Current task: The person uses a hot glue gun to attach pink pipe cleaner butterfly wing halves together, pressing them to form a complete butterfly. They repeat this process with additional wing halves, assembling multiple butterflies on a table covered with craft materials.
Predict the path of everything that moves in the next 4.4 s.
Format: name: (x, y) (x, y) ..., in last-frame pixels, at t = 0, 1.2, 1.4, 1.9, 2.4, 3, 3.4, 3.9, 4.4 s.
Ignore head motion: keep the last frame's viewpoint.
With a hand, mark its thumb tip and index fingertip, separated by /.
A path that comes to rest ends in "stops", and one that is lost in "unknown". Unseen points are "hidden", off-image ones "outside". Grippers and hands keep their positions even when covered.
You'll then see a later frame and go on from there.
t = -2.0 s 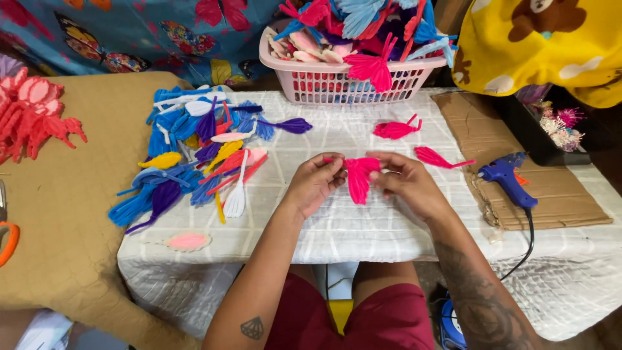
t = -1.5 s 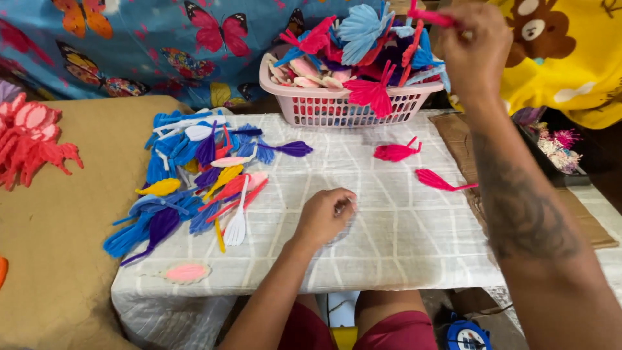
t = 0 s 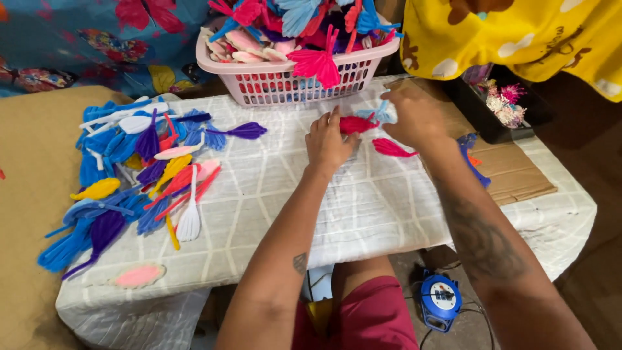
light blue pipe cleaner butterfly: (385, 113) (373, 32) stops
pink pipe cleaner wing half: (354, 124) (301, 154) (303, 158) (299, 165) (299, 162) (299, 163) (302, 163) (295, 163) (293, 164)
blue hot glue gun: (469, 156) (469, 156) (458, 155) (510, 134) (382, 152) (371, 163) (382, 157) (386, 153) (382, 157)
left hand: (356, 136)/(338, 108) (297, 142)/(296, 136) (297, 147)/(293, 133) (296, 160)/(297, 147) (299, 161)/(294, 152) (299, 160)/(295, 148) (298, 172)/(305, 150) (308, 166)/(301, 157) (305, 169)/(301, 160)
right hand: (382, 125)/(380, 99) (458, 107)/(454, 105) (450, 170)/(474, 151) (512, 165)/(481, 139) (385, 168)/(364, 170) (374, 171)/(359, 187) (385, 160)/(365, 176) (391, 159)/(369, 174) (383, 163)/(365, 179)

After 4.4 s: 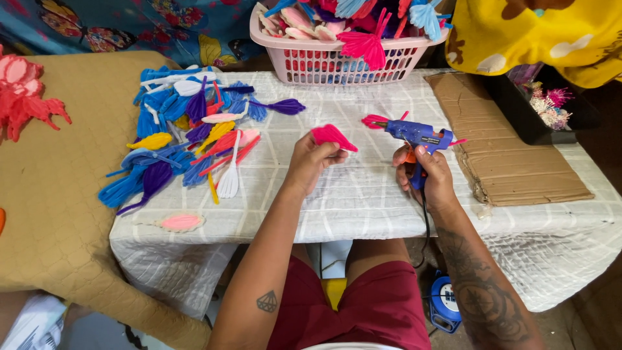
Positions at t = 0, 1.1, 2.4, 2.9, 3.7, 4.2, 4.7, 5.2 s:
pink pipe cleaner wing half: (331, 137) (342, 134) (339, 132) (337, 130) (331, 128) (326, 125) (311, 118) (322, 122)
blue hot glue gun: (420, 138) (406, 143) (404, 145) (402, 145) (400, 148) (398, 147) (486, 129) (494, 151)
left hand: (341, 144)/(337, 136) (349, 141)/(344, 138) (345, 138)/(342, 136) (341, 136)/(339, 134) (337, 133)/(335, 132) (331, 130)/(329, 128) (316, 125)/(316, 119) (325, 129)/(325, 124)
right hand: (419, 146)/(398, 161) (407, 148)/(391, 170) (404, 148)/(391, 175) (403, 150)/(391, 177) (399, 150)/(392, 178) (397, 152)/(391, 178) (479, 145)/(465, 143) (481, 145)/(512, 137)

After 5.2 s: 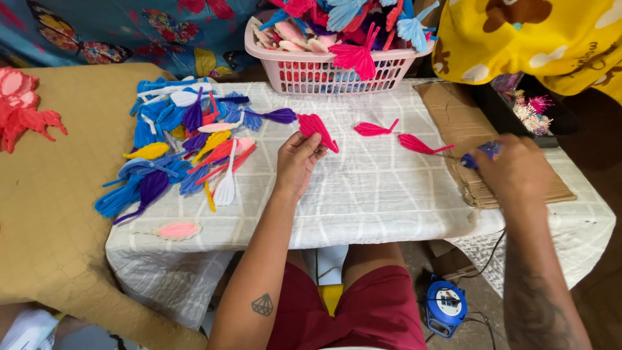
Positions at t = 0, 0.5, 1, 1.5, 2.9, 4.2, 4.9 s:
pink pipe cleaner wing half: (316, 130) (324, 133) (331, 138) (335, 139) (340, 139) (337, 130) (334, 110)
pink pipe cleaner wing half: (414, 144) (410, 125) (358, 137) (358, 139) (356, 138) (353, 128) (344, 80)
left hand: (319, 137)/(319, 132) (329, 139)/(326, 136) (337, 144)/(333, 140) (340, 145)/(338, 141) (343, 145)/(341, 139) (341, 142)/(338, 135) (339, 122)/(335, 117)
right hand: (469, 150)/(497, 142) (420, 136)/(423, 130) (362, 149)/(364, 146) (360, 151)/(362, 149) (354, 150)/(358, 148) (355, 143)/(358, 141) (352, 126)/(355, 127)

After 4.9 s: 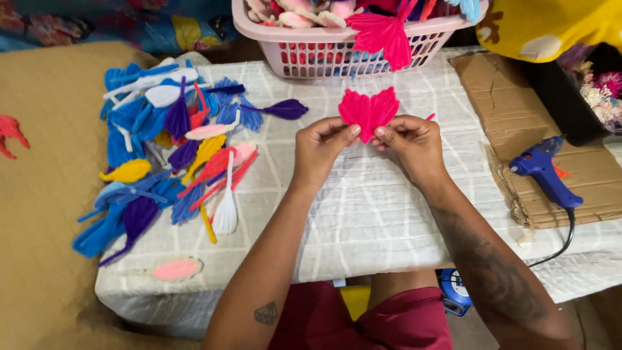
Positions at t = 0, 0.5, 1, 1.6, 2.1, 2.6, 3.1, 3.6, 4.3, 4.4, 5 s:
pink pipe cleaner wing half: (355, 110) (354, 105) (351, 105) (344, 83) (339, 96) (340, 96) (341, 96) (343, 97) stops
pink pipe cleaner wing half: (382, 109) (380, 104) (377, 103) (369, 87) (364, 97) (365, 96) (366, 97) stops
left hand: (360, 129)/(356, 120) (359, 121)/(355, 114) (357, 121)/(352, 116) (346, 101)/(342, 91) (343, 112)/(340, 104) (344, 114)/(340, 108) (346, 114)/(342, 109) (346, 116)/(342, 110) (347, 118)/(344, 112) stops
right hand: (375, 128)/(379, 129) (374, 123)/(374, 122) (374, 122)/(373, 121) (361, 107)/(367, 112) (360, 115)/(361, 120) (360, 115)/(361, 119) (361, 116)/(362, 121) stops

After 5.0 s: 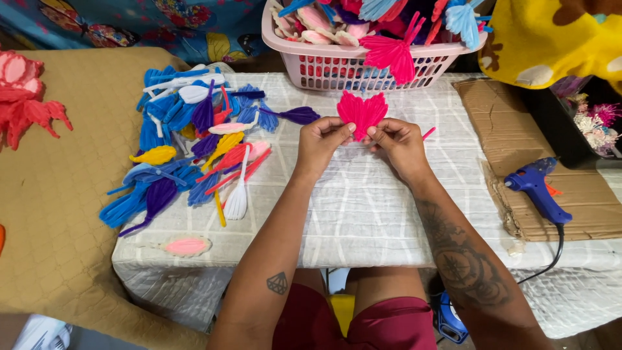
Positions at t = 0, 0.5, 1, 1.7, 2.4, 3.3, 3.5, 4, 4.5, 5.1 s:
pink pipe cleaner wing half: (350, 111) (352, 110) (350, 109) (348, 109) (339, 110) (342, 107) (343, 106) (346, 112) (353, 106) (365, 104)
pink pipe cleaner wing half: (373, 112) (374, 111) (374, 109) (371, 107) (362, 103) (366, 102) (367, 101) (371, 107) (377, 107) (386, 108)
left hand: (357, 125)/(352, 121) (358, 124)/(354, 120) (358, 124)/(354, 117) (366, 131)/(360, 128) (358, 126)/(352, 131) (363, 126)/(360, 127) (364, 125)/(362, 127) (368, 131)/(363, 127) (363, 127)/(358, 127) (366, 145)/(359, 132)
right hand: (367, 126)/(369, 133) (369, 124)/(371, 133) (368, 123)/(372, 132) (367, 123)/(367, 126) (356, 140)/(355, 130) (354, 137)/(358, 137) (353, 135)/(358, 135) (364, 127)/(367, 128) (366, 125)/(371, 131) (361, 122)/(367, 127)

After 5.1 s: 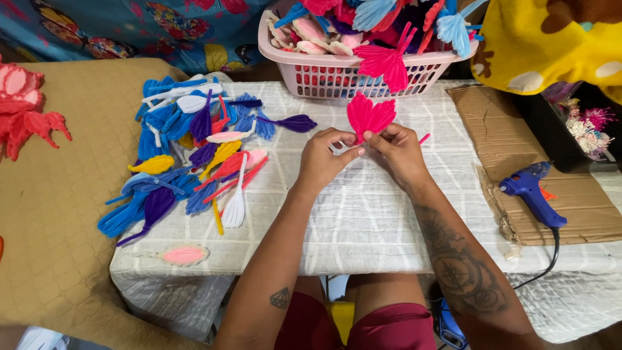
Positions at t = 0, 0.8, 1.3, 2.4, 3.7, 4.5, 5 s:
pink pipe cleaner wing half: (361, 113) (374, 119) (374, 119) (347, 114) (347, 119) (343, 123) (348, 117)
pink pipe cleaner wing half: (382, 117) (393, 129) (395, 129) (370, 116) (370, 119) (366, 123) (372, 117)
left hand: (362, 153)/(356, 140) (368, 158)/(370, 154) (373, 159)/(369, 139) (349, 130)/(348, 128) (359, 137)/(351, 126) (362, 138)/(354, 125) (352, 127)/(353, 129)
right hand: (357, 130)/(363, 135) (364, 141)/(371, 141) (361, 143)/(369, 143) (404, 110)/(396, 109) (366, 134)/(370, 136) (360, 140)/(364, 140) (366, 133)/(371, 135)

